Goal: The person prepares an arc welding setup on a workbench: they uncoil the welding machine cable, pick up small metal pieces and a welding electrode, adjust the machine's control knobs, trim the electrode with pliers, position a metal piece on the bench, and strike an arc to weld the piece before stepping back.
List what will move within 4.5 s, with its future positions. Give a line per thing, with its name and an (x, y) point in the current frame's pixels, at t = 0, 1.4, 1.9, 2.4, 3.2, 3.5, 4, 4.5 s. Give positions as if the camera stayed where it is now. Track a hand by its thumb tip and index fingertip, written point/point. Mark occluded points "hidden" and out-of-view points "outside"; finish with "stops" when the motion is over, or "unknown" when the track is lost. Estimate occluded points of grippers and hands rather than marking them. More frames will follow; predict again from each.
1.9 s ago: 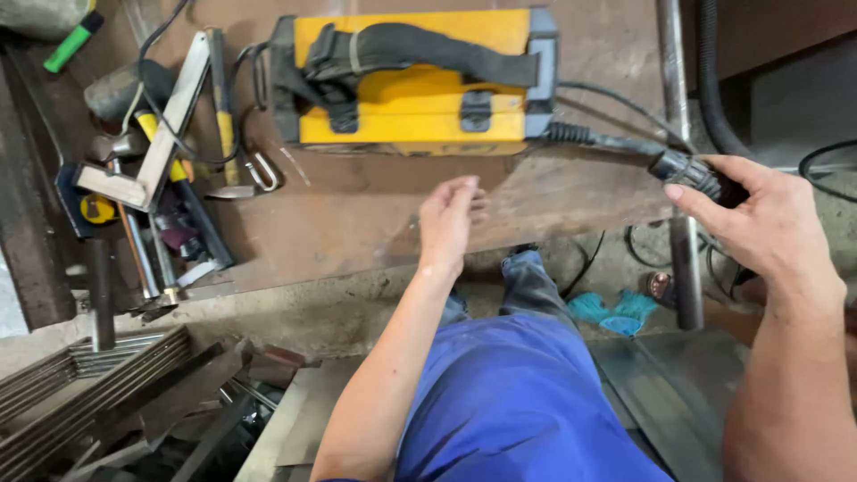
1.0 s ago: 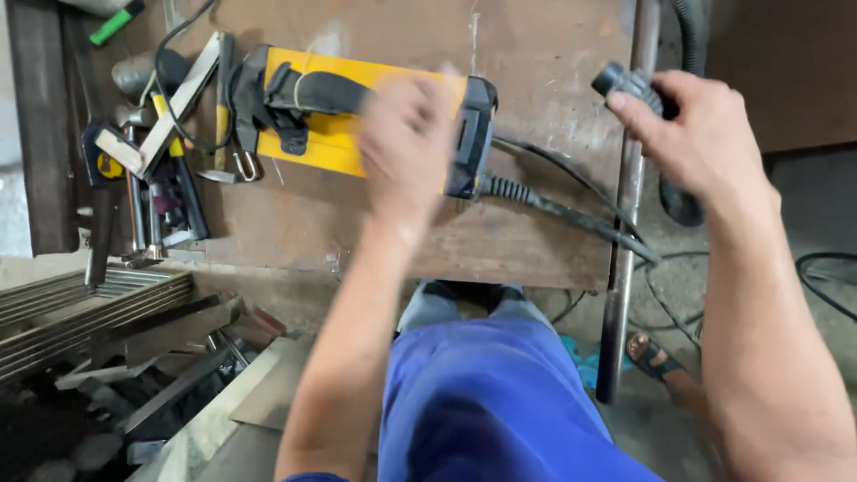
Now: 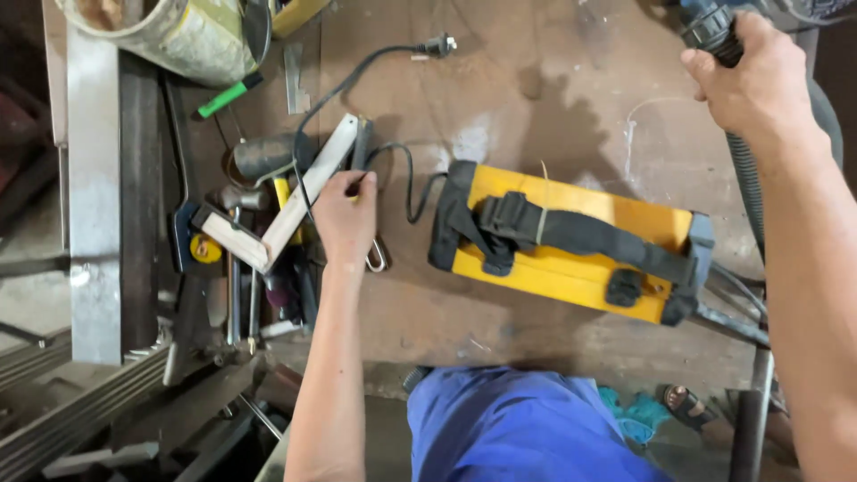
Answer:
yellow welding machine: (569, 244) (569, 244) (569, 244) (569, 244) (617, 248) (650, 243) (652, 256) (664, 292)
corrugated black hose: (747, 147) (652, 155) stops
black power cord with plug: (311, 174) (548, 181) (336, 92) outside (603, 142) (678, 190) stops
ground clamp with black cable: (737, 284) (737, 284) (737, 284) (737, 284) (737, 284) (737, 284) (737, 284) (737, 324)
left hand: (370, 175)/(365, 176) (655, 194)/(664, 152) (361, 150)/(365, 120) unknown
right hand: (693, 58)/(718, 48) (702, 168)/(659, 154) unknown

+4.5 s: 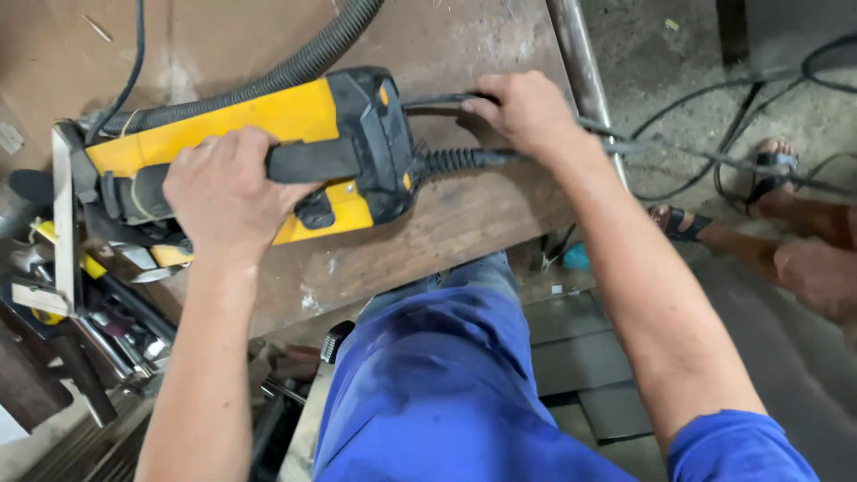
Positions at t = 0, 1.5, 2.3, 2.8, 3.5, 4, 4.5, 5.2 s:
yellow welding machine: (248, 167) (147, 479) stops
ground clamp with black cable: (502, 102) (563, 286) (546, 81) (522, 273) (483, 333) (468, 336) (507, 286) (518, 250)
left hand: (332, 170)/(264, 161) (359, 237)/(331, 215) (604, 129)/(583, 123) (464, 353)/(467, 367) outside (381, 472)/(381, 441) outside/(355, 457) (459, 431)/(463, 406)
right hand: (472, 106)/(481, 95) (588, 341)/(577, 342) (613, 314)/(600, 316) (618, 339)/(572, 328) (609, 323)/(525, 323) (505, 250)/(509, 270) (561, 261)/(560, 287) (502, 430)/(454, 368)

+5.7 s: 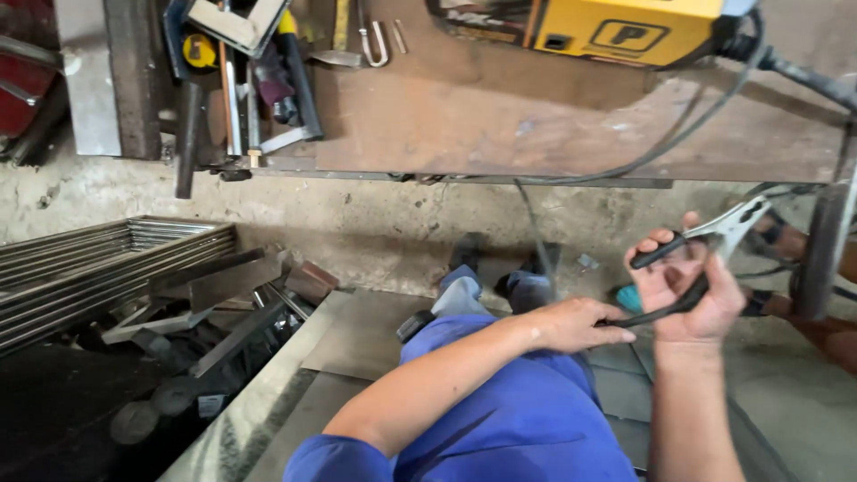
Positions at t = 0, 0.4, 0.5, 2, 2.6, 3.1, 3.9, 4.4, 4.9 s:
ground clamp with black cable: (710, 241) (725, 257) (742, 262) (710, 206) (577, 225) (414, 209) (411, 208) (443, 228) (554, 289)
notched sheet metal plates: (214, 118) (214, 118) (214, 118) (214, 118) (214, 118) (222, 129) (227, 126) (223, 129) (546, 209)
left hand: (629, 341)/(626, 326) (478, 313)/(487, 302) (436, 301)/(438, 296) (403, 310)/(393, 306) (219, 177)/(213, 178) (227, 144)/(196, 154) (232, 131)/(201, 145) (197, 138)/(208, 139) (530, 191)/(552, 178)
right hand: (720, 259)/(689, 229) (718, 258)/(697, 243) (735, 274)/(718, 256) (691, 207)/(683, 221) (561, 240)/(570, 244) (403, 225)/(421, 219) (398, 224)/(417, 225) (424, 239)/(445, 242) (532, 291)/(535, 293)

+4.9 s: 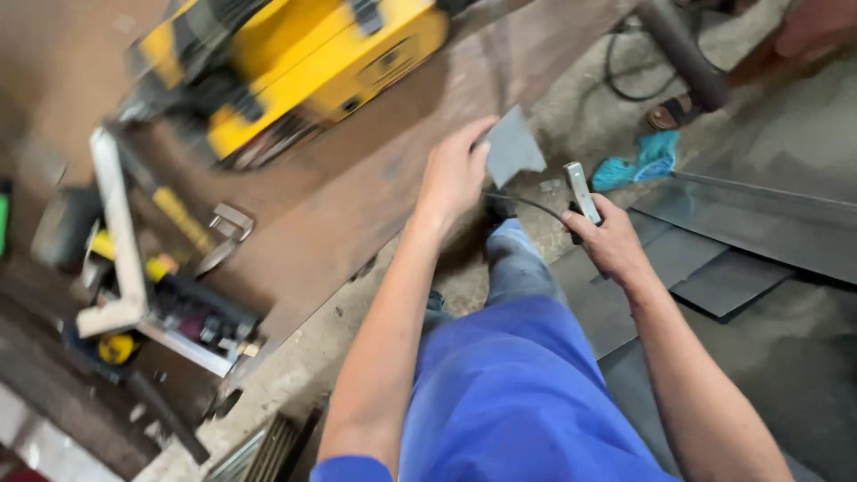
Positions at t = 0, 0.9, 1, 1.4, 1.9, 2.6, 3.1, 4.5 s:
ground clamp with black cable: (580, 198) (629, 90) (589, 76) (588, 60) (602, 55) (590, 74) (584, 116) (659, 50)
notched sheet metal plates: (512, 147) (554, 35) stops
narrow flat metal strip: (257, 328) (257, 328) (257, 328) (257, 328) (257, 328) (245, 363) hidden (603, 64)
shiny steel tube: (163, 389) (163, 389) (163, 389) (163, 389) (210, 367) (194, 359) (194, 359) hidden
left hand: (487, 146)/(493, 120) (512, 165)/(503, 145) (459, 236)/(450, 224) (261, 391)/(245, 394) (279, 366)/(270, 366) (269, 353)/(241, 356) (256, 338)/(235, 338) (556, 70)/(568, 41)
right hand: (565, 217)/(569, 216) (617, 97)/(611, 102) (594, 62)/(577, 75) (603, 49)/(583, 44) (615, 35)/(594, 50) (604, 47)/(585, 68) (584, 102)/(572, 122) (614, 99)/(605, 94)

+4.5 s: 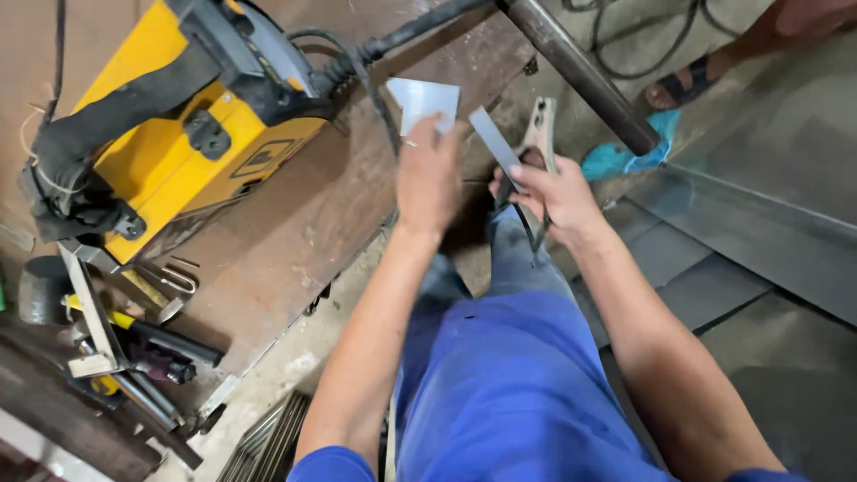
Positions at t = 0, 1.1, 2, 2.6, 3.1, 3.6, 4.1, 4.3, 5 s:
ground clamp with black cable: (536, 145) (577, 66) (692, 30) outside stops
notched sheet metal plates: (423, 107) (478, 103) (480, 99) (479, 95) (498, 114) (503, 122) (504, 132) (499, 140) (491, 128)
narrow flat metal strip: (495, 145) (514, 99) (514, 99) (522, 75) (518, 73) (529, 73) (537, 69) (508, 97) (530, 81)
left hand: (451, 153)/(456, 124) (505, 139)/(512, 90) (502, 148)/(505, 82) (506, 137)/(484, 77) (521, 163)/(484, 60) (524, 178)/(492, 68) (521, 193)/(502, 76) (510, 193)/(493, 84) (476, 109)/(490, 75)
right hand: (516, 174)/(510, 165) (535, 115)/(546, 112) outside/(691, 14) (529, 97)/(528, 115) (520, 102)/(511, 102) (521, 114)/(508, 109) (528, 108)/(516, 111) (515, 129)/(508, 135) (534, 129)/(532, 136)

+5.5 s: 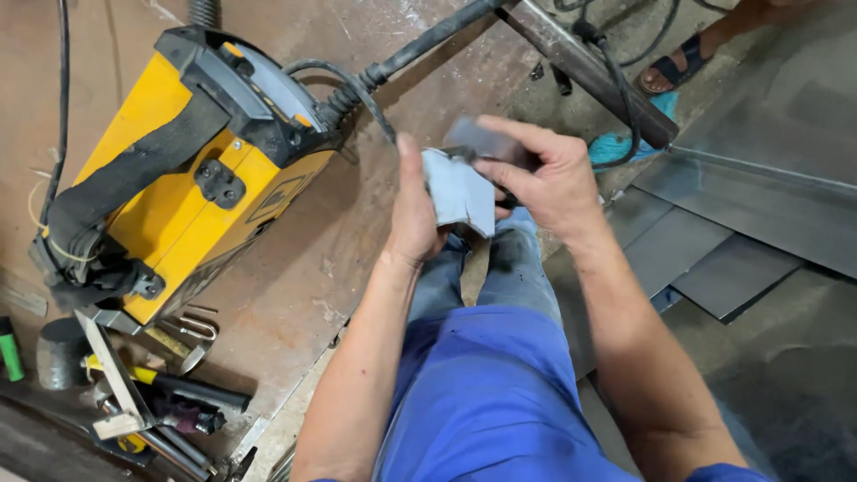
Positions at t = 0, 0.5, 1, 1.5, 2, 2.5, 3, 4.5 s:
notched sheet metal plates: (458, 191) (462, 193) (436, 146) (465, 179) (431, 152) (458, 152) (479, 157) (433, 130)
narrow flat metal strip: (485, 141) (483, 160) (499, 243) (474, 144) (486, 218) (533, 121) (533, 87) (613, 95)
left hand: (399, 140)/(489, 150) (424, 131)/(493, 146) (381, 117)/(454, 99) (424, 120)/(501, 119) (349, 118)/(452, 91) (443, 144)/(459, 98) (515, 204)/(490, 106) (433, 116)/(448, 81)
right hand: (481, 166)/(482, 132) (483, 182)/(489, 174) (487, 269)/(493, 263) (462, 169)/(469, 156) (474, 247)/(472, 240) (497, 147)/(492, 146) (497, 131)/(496, 126) (564, 142)/(557, 148)

